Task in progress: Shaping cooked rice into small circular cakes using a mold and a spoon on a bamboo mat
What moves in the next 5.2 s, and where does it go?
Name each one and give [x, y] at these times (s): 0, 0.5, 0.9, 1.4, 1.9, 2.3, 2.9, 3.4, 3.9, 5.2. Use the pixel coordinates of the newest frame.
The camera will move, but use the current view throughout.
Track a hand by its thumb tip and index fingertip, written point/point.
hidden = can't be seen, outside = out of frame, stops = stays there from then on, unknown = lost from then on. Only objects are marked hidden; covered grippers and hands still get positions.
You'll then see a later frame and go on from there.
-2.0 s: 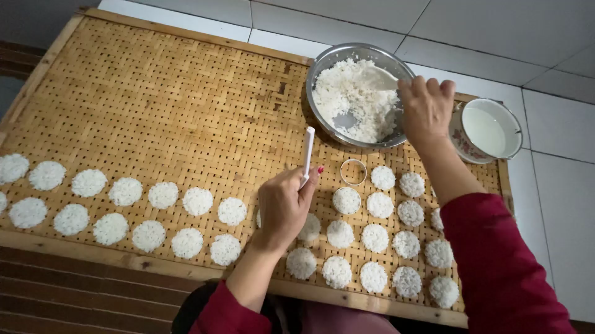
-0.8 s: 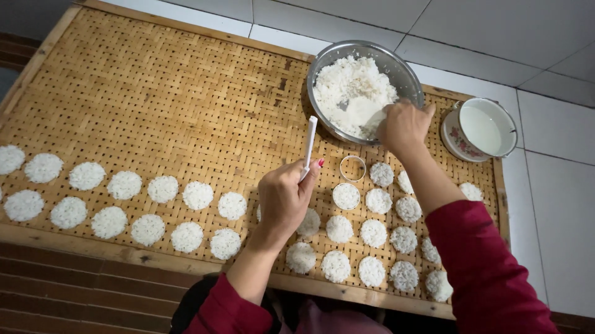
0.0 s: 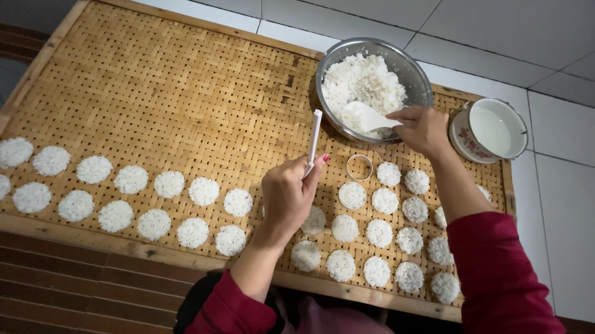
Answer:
white plastic spoon: [374, 119] [374, 119] [377, 123] [383, 137] [386, 172] [380, 167] [383, 161] [381, 163] [376, 128] [382, 118]
white chopstick: [313, 142] [313, 142] [315, 142] [310, 141] [310, 143] [312, 143] [312, 141] [312, 142] [344, 159] [394, 182]
white chopstick: [311, 144] [311, 144] [313, 144] [308, 143] [308, 145] [310, 145] [311, 143] [310, 143] [341, 162] [313, 172]
left hand: [323, 158]/[314, 176] [324, 158]/[313, 178] [325, 158]/[314, 176] [322, 156]/[313, 178] [319, 157]/[312, 182] [321, 157]/[313, 183] [320, 157]/[314, 180] [321, 159]/[313, 181] [337, 176]/[325, 186] [328, 158]/[324, 166]
right hand: [401, 130]/[394, 121] [394, 132]/[390, 120] [400, 136]/[395, 124] [411, 148]/[406, 139] [405, 190]/[403, 177] [402, 185]/[395, 176] [415, 185]/[404, 175] [409, 184]/[404, 177] [390, 141]/[383, 128] [410, 179]/[397, 180]

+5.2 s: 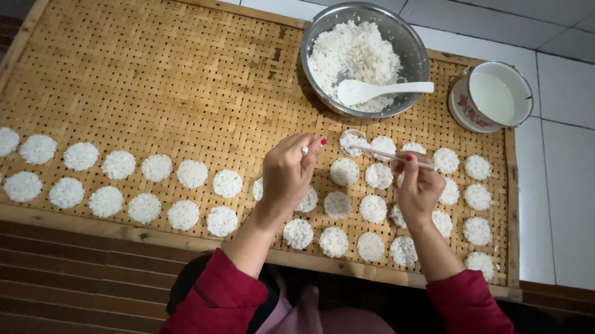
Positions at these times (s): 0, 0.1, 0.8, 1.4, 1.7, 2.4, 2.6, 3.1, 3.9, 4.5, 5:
white chopstick: [394, 157] [394, 157] [395, 153] [386, 169] [384, 169] [390, 169] [400, 168] [387, 176] [377, 165] [377, 156] [388, 163]
white chopstick: [305, 151] [305, 150] [302, 152] [301, 152] [302, 151] [303, 152] [302, 153] [307, 161] [282, 169] [277, 170] [277, 171]
left hand: [321, 136]/[317, 143] [320, 138]/[317, 147] [319, 138]/[314, 152] [320, 139]/[314, 155] [317, 139]/[314, 155] [318, 139]/[315, 152] [318, 140]/[314, 156] [323, 146]/[321, 162] [293, 149]/[297, 162] [287, 151]/[291, 163] [286, 151]/[290, 165]
right hand: [411, 153]/[397, 155] [412, 153]/[397, 154] [413, 150]/[399, 151] [390, 170]/[382, 170] [388, 173]/[382, 175] [397, 170]/[389, 171] [410, 167]/[399, 172] [387, 172]/[380, 171] [396, 160]/[381, 165] [399, 151]/[384, 154] [409, 154]/[391, 159]

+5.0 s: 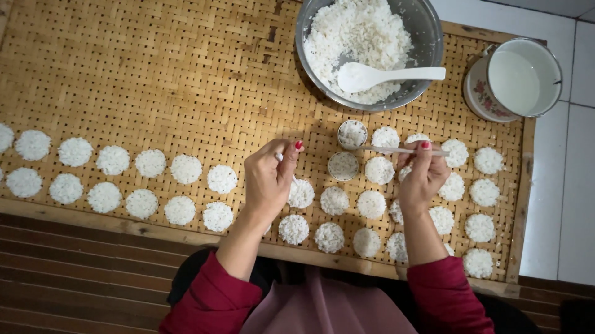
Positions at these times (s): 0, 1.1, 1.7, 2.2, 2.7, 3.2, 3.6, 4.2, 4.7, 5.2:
white chopstick: [404, 150] [390, 142] [395, 145] [409, 149] [405, 145] [403, 140] [399, 138] [407, 137] [402, 141] [404, 145]
right hand: [428, 141]/[408, 147] [413, 137]/[397, 140] [424, 138]/[404, 143] [438, 141]/[418, 146] [438, 139]/[418, 143] [433, 137]/[414, 141] [427, 134]/[408, 137] [439, 134]/[419, 137] [429, 136]/[411, 140] [438, 139]/[418, 143]

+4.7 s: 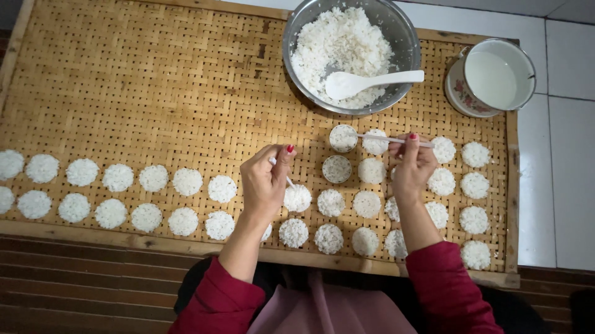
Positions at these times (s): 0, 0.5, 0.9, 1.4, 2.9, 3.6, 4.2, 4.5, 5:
white chopstick: [391, 140] [394, 144] [398, 149] [392, 148] [399, 144] [397, 136] [394, 136] [396, 138] [406, 141]
right hand: [418, 133]/[401, 138] [425, 136]/[407, 141] [428, 142]/[411, 148] [420, 140]/[404, 147] [431, 138]/[413, 142] [426, 133]/[409, 136] [424, 132]/[406, 135] [425, 132]/[408, 135] [438, 135]/[419, 140]

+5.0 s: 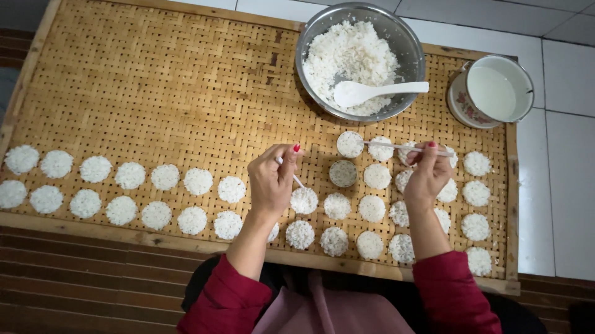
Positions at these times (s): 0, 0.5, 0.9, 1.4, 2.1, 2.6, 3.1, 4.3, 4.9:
white chopstick: [407, 148] [406, 152] [406, 153] [405, 150] [403, 154] [308, 174] [270, 146] stops
white chopstick: [292, 174] [294, 173] [291, 172] [289, 170] [295, 176] [295, 214] [270, 184] stops
left hand: [291, 147]/[301, 157] [292, 145]/[300, 155] [290, 142]/[300, 154] [288, 142]/[297, 153] [283, 139]/[298, 152] [294, 145]/[304, 160] [241, 128]/[255, 136] [236, 128]/[252, 135] [235, 129]/[250, 136]
right hand: [438, 142]/[419, 147] [435, 143]/[416, 149] [433, 144]/[415, 151] [434, 144]/[417, 150] [426, 150]/[410, 154] [322, 194]/[315, 187] [329, 178]/[347, 161] [328, 176]/[347, 157] [332, 169]/[352, 154]

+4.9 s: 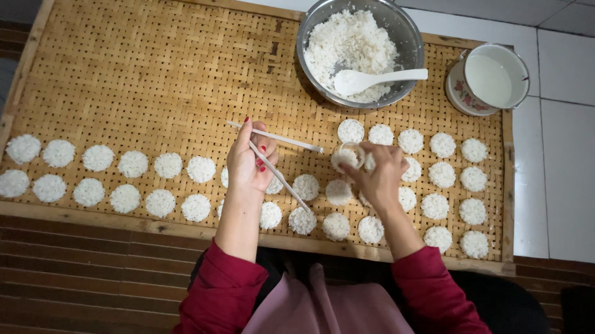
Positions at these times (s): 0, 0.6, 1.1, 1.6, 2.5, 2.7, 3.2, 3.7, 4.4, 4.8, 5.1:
steel bowl of rice: [360, 52] [360, 52] [360, 52] [360, 52] [360, 52] [360, 52] [360, 52] [367, 50] [300, 44] stops
white chopstick: [275, 136] [274, 136] [268, 134] [264, 137] [230, 141] [228, 139] [235, 135] stops
white chopstick: [280, 177] [278, 176] [273, 173] [268, 171] [236, 179] [234, 179] [238, 174] stops
small ring mold: [351, 156] [310, 157] [349, 174] [349, 174] [349, 174] [349, 174] [349, 174] [349, 174] [349, 174] [352, 171] [357, 171]
woven bamboo tray: [265, 122] [265, 122] [265, 122] [263, 125] [288, 128] [296, 128] [305, 131] stops
left hand: [245, 121]/[260, 128] [240, 120]/[257, 127] [237, 118]/[248, 127] [233, 124]/[245, 132] [198, 127]/[211, 136] [197, 125]/[210, 133] [203, 119]/[217, 129] [202, 117]/[219, 124] stops
right hand: [340, 161]/[360, 146] [301, 171]/[317, 141] [466, 173]/[471, 166] [498, 195]/[505, 195] [523, 197]/[527, 197] [530, 194]/[534, 195] [464, 116]/[465, 114] [400, 90]/[415, 76] [363, 133]/[361, 97] [362, 170]/[343, 144] [362, 176]/[347, 143]

